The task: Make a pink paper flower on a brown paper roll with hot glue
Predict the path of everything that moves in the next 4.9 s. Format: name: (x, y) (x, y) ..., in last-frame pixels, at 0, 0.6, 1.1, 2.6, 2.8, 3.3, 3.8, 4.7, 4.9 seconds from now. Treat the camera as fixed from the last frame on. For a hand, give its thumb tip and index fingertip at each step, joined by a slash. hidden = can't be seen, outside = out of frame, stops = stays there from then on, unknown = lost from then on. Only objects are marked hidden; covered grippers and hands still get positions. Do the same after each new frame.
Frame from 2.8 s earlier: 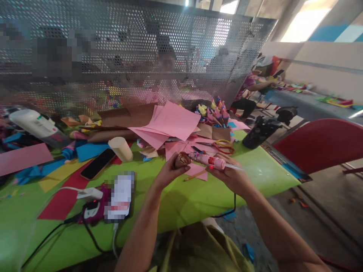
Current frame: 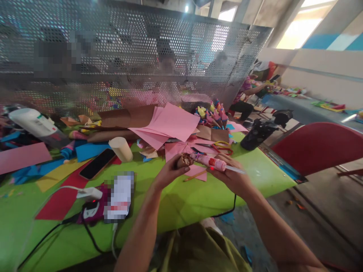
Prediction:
pink hot glue gun: (211, 162) (211, 161) (214, 162) (262, 157) (257, 160) stops
brown paper roll: (185, 161) (183, 160) (181, 158) (172, 148) (168, 149) (165, 152) (169, 154) (172, 153) (173, 153)
left hand: (191, 168)/(188, 160) (191, 167)/(187, 158) (189, 166)/(185, 157) (180, 156)/(177, 151) (178, 155)/(174, 152) (178, 156)/(171, 154) (181, 157)/(176, 151) unknown
right hand: (207, 167)/(213, 171) (209, 166)/(215, 171) (209, 168)/(214, 171) (255, 157)/(258, 163) (262, 156)/(266, 156) (184, 160)/(188, 155) (190, 150)/(193, 152) (183, 154)/(187, 157) (186, 152)/(192, 153)

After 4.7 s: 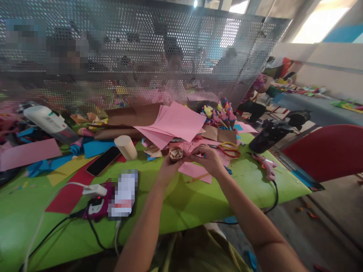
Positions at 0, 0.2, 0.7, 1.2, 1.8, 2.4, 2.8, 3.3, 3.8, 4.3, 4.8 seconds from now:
brown paper roll: (176, 153) (177, 153) (177, 152) (180, 151) (183, 155) (183, 157) stops
curled pink paper flower: (190, 153) (194, 150) (200, 148) (201, 148) (197, 146) (195, 146) (194, 146) (195, 146) (196, 146) (195, 148) (192, 149)
right hand: (187, 155)/(192, 158) (191, 153)/(197, 154) (199, 147)/(205, 150) (202, 148)/(207, 150) (194, 151)/(201, 153) (191, 150)/(197, 155) (189, 150)/(196, 156) (188, 151)/(196, 156) (188, 152)/(196, 155) (189, 151)/(197, 155) (188, 153)/(190, 157)

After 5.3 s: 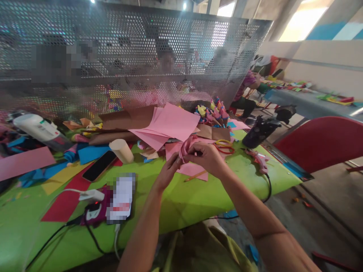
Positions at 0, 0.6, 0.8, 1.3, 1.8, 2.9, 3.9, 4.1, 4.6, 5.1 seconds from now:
brown paper roll: (180, 161) (179, 165) (177, 166) (177, 166) (175, 165) stops
curled pink paper flower: (185, 150) (184, 153) (183, 153) (182, 152) (178, 150) stops
left hand: (183, 158)/(186, 157) (180, 158)/(183, 164) (178, 157)/(183, 163) (176, 152)/(184, 154) (172, 151)/(180, 157) (171, 152)/(180, 159) (170, 150)/(178, 152) (171, 150)/(179, 155) stops
right hand: (182, 155)/(187, 160) (183, 158)/(186, 161) (184, 158)/(182, 162) (183, 157)/(181, 159) (183, 142)/(191, 139) (181, 144)/(184, 145) (184, 153)/(180, 156) stops

